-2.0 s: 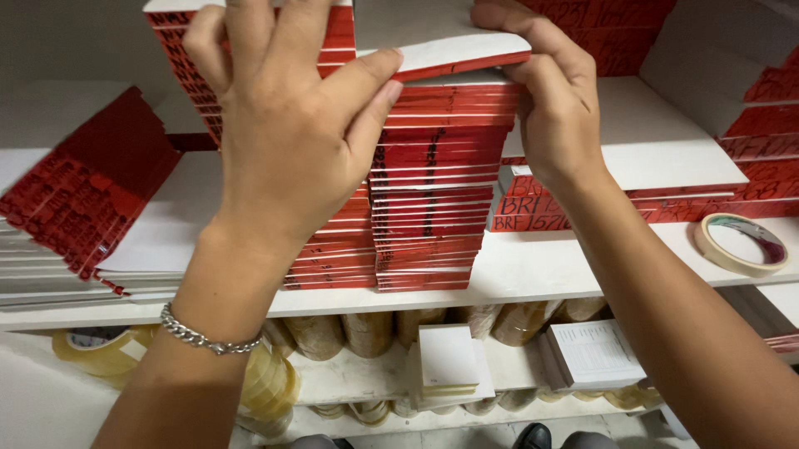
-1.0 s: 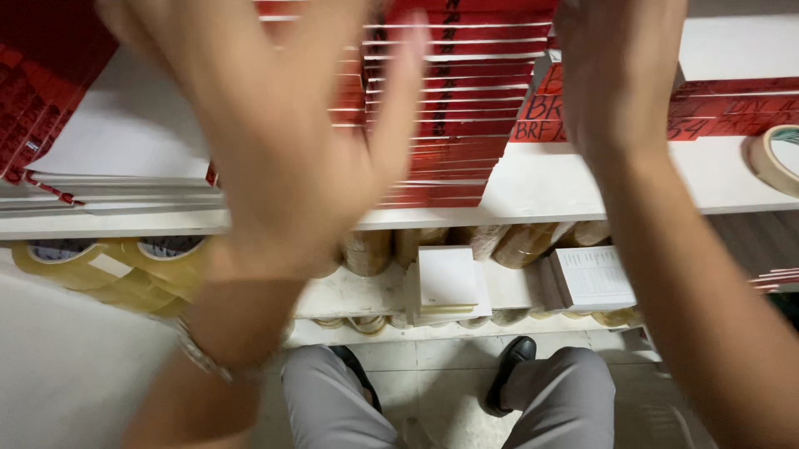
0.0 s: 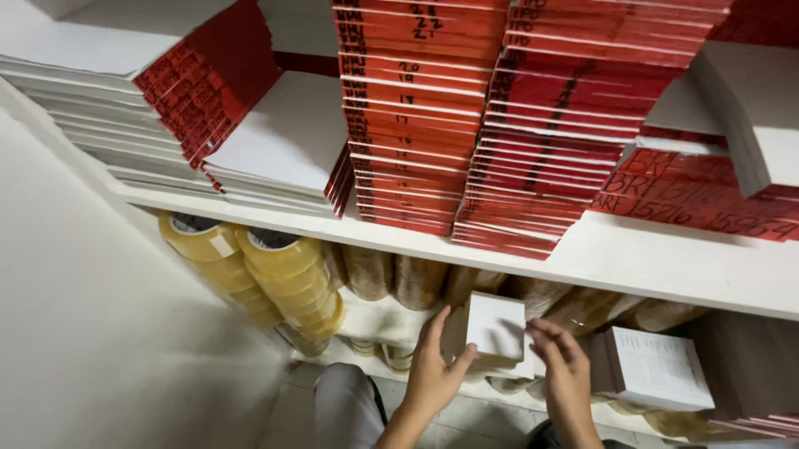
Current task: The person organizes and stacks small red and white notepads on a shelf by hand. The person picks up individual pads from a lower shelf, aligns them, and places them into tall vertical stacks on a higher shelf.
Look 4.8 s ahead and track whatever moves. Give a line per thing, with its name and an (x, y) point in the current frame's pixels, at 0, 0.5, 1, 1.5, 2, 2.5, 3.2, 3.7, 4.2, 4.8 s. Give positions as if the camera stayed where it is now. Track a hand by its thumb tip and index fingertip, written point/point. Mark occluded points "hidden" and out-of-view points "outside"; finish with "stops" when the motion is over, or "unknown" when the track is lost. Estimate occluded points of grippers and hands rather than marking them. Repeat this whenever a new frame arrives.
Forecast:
red and white notepad marked 2: (496, 327) (515, 320) (521, 315) (513, 320) (508, 314) (505, 316) (520, 332) (677, 294) (619, 233) (638, 229)
left hand: (474, 353)/(449, 314) (482, 355)/(457, 330) (478, 356)/(464, 332) (475, 360)/(462, 337) (485, 349)/(461, 331) (475, 353)/(460, 332) (463, 339)/(464, 322) (530, 346)/(518, 296) (546, 342)/(531, 295) (568, 334)/(543, 266)
right hand: (539, 340)/(535, 330) (514, 350)/(524, 338) (560, 343)/(550, 334) outside (582, 345)/(568, 340) (507, 352)/(522, 336) (525, 363)/(538, 325) (679, 359)/(701, 319) (635, 279)/(641, 257) (627, 273)/(630, 243)

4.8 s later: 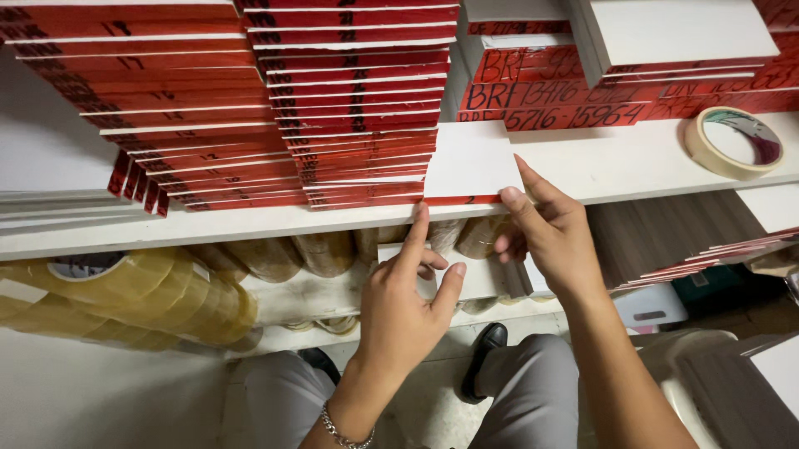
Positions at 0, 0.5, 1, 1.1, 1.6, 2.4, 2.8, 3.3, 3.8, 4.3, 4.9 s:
red and white notepad marked 2: (472, 163) (475, 165) (474, 164) (472, 164) (475, 201) stops
red and white notepad marked 4: (406, 268) (406, 268) (406, 268) (406, 268) (406, 268) (406, 275) (412, 279) (475, 285) (534, 209) (474, 151) (475, 150)
left hand: (462, 277)/(424, 213) (456, 277)/(428, 215) (442, 282)/(416, 220) (442, 285)/(416, 222) (418, 315)/(399, 276) (423, 318)/(411, 296) (434, 332)/(430, 295) (452, 316)/(461, 280) (478, 251)/(524, 226) (461, 214)/(471, 199) (442, 267)/(444, 252)
right hand: (507, 198)/(508, 163) (511, 199)/(511, 162) (509, 198)/(513, 162) (509, 199)/(513, 161) (525, 258)/(536, 226) (433, 288)/(440, 271) (436, 298)/(444, 292) (507, 302)/(494, 261) (597, 252)/(598, 222) (514, 193)/(513, 170) (507, 188)/(516, 165)

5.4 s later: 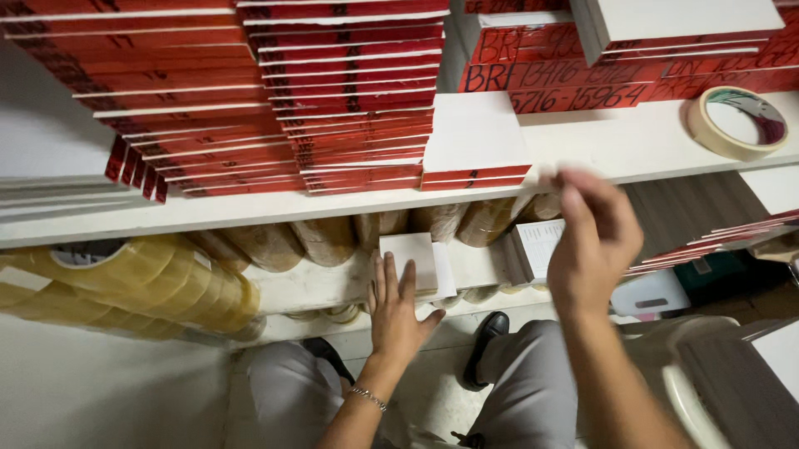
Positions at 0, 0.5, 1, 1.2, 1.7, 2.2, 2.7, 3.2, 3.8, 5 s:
red and white notepad marked 5: (408, 261) (413, 266) (419, 279) (422, 280) (528, 277) (483, 126) (479, 124) (479, 126) (479, 126) (463, 112)
printed notepad with red spine marked 1: hidden hidden (422, 264) (422, 264) (422, 264) (407, 268) (409, 265) (403, 271) (453, 305) (594, 245)
left hand: (441, 320)/(412, 270) (430, 325)/(421, 287) (404, 314)/(416, 283) (415, 310)/(418, 287) (446, 325)/(431, 266) (429, 322)/(418, 290) (445, 295)/(407, 258) (411, 307)/(387, 261) (429, 345)/(446, 282) (500, 146)/(533, 131)
right hand: (565, 199)/(568, 185) (433, 300)/(440, 296) (421, 320)/(425, 299) (437, 310)/(453, 269) (574, 316)/(589, 285) (523, 183)/(530, 156) (511, 178)/(505, 128) (587, 217)/(593, 193) (477, 322)/(471, 292) (632, 294)/(649, 273)

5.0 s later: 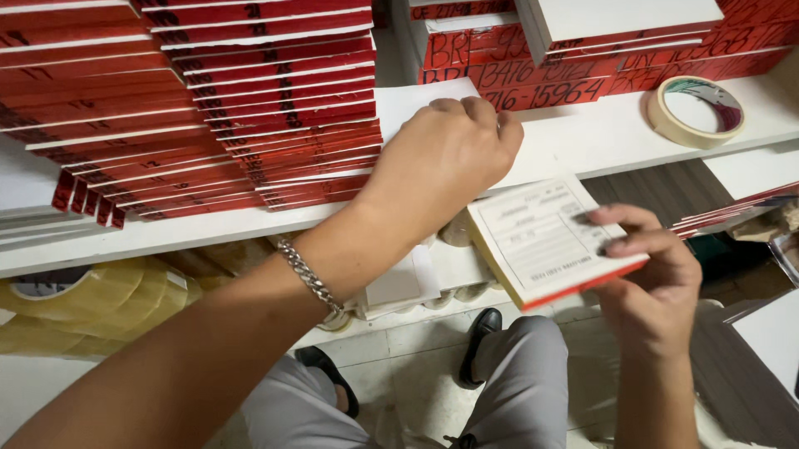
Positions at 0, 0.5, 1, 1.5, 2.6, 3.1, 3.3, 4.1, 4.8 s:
red and white notepad marked 4: (425, 156) (425, 156) (425, 156) (425, 156) (436, 177) (443, 174) (444, 174) (444, 174) (444, 164)
red and white notepad marked 5: (422, 115) (452, 130) (479, 127) (488, 138) (444, 122) (446, 120) (445, 120) (450, 120) (441, 112)
printed notepad with red spine marked 1: (553, 239) (593, 191) (537, 199) (505, 203) (442, 197) (445, 192) (444, 192) (445, 192) (444, 183)
left hand: (461, 146)/(492, 129) (499, 150)/(520, 138) (543, 161)/(565, 146) (491, 229)/(418, 176) (432, 203)/(389, 193) (429, 197)/(396, 192) (424, 199)/(397, 196) (424, 197)/(400, 195) (414, 193)/(395, 197)
right hand: (599, 285)/(614, 263) (627, 248)/(648, 228) (524, 225)/(541, 183) (583, 181)/(586, 137) (461, 194)/(485, 135) (463, 196)/(480, 136) (466, 194)/(480, 136) (476, 192)/(489, 151) (476, 160)/(483, 109)

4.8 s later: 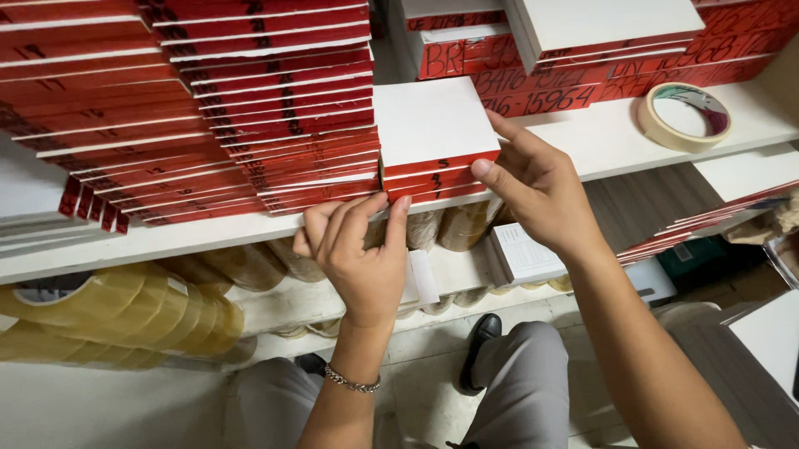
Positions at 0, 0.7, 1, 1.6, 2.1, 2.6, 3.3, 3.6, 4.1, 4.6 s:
red and white notepad marked 2: (437, 186) (452, 191) stops
red and white notepad marked 4: (437, 177) (447, 180) (447, 180) (447, 180) (447, 180) (484, 159) (487, 162) stops
red and white notepad marked 5: (434, 125) (431, 126) (431, 126) (431, 126) (431, 126) (447, 117) (438, 115) (497, 138) (445, 109) (444, 109)
red and white notepad marked 3: hidden (387, 277) (390, 282) (429, 312) (535, 304) (620, 225) (543, 174) (539, 187) (481, 177) (489, 175)
left hand: (410, 203)/(392, 207) (413, 322)/(389, 284) (406, 322)/(395, 299) (401, 341)/(404, 317) (479, 295)/(491, 226) (456, 166)/(459, 142) (465, 147)/(480, 152) (543, 164)/(557, 160) (441, 157)/(476, 117) (438, 143)/(450, 141)
right hand: (470, 171)/(476, 121) (483, 178)/(502, 122) (552, 193)/(559, 170) (469, 313)/(452, 268) (590, 323)/(553, 287) (679, 273)/(654, 223) (559, 221)/(562, 137) (528, 200)/(547, 115) (469, 198)/(475, 134) (493, 160)/(489, 100)

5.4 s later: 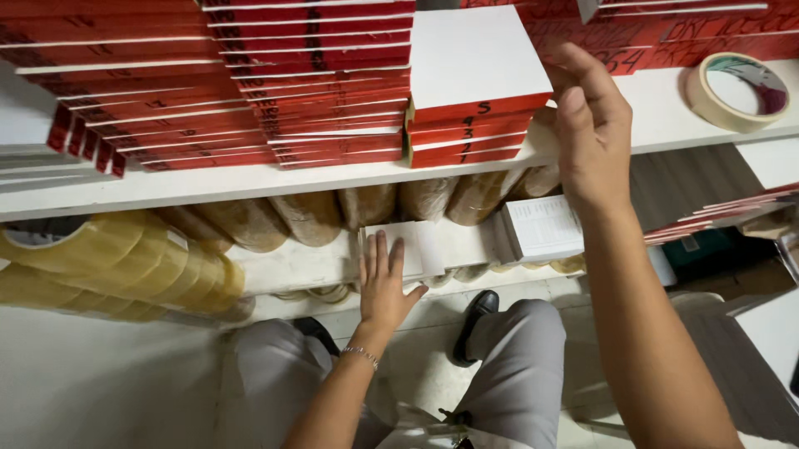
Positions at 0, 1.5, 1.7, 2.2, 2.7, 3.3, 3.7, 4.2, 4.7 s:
red and white notepad marked 4: (469, 121) (469, 121) (469, 121) (469, 121) (469, 121) (526, 113) (539, 82) hidden hidden
red and white notepad marked 5: (476, 61) (476, 61) (476, 61) (476, 61) (468, 57) (481, 56) (505, 36) (511, 40) (519, 43)
red and white notepad marked 3: (468, 133) (468, 133) (468, 133) (468, 133) (468, 133) (519, 127) (530, 93) hidden hidden
red and white notepad marked ECP 3: (392, 251) (431, 297) (462, 303) (498, 286) (536, 256) (551, 250) (588, 217) (554, 155) (532, 146)
left hand: (425, 293)/(399, 247) (415, 328)/(420, 298) (433, 339)/(442, 303) (454, 334)/(465, 287) (469, 122)/(515, 71) (466, 117)/(490, 85) (468, 114)/(481, 78) (566, 20)/outside (545, 70)/(562, 52)
right hand: (570, 104)/(553, 57) (451, 311)/(446, 283) (485, 319)/(484, 291) (528, 314)/(535, 282) (571, 296)/(588, 269) (590, 287)/(604, 259) (645, 260)/(658, 237) (598, 174)/(603, 150) (506, 163)/(510, 127)

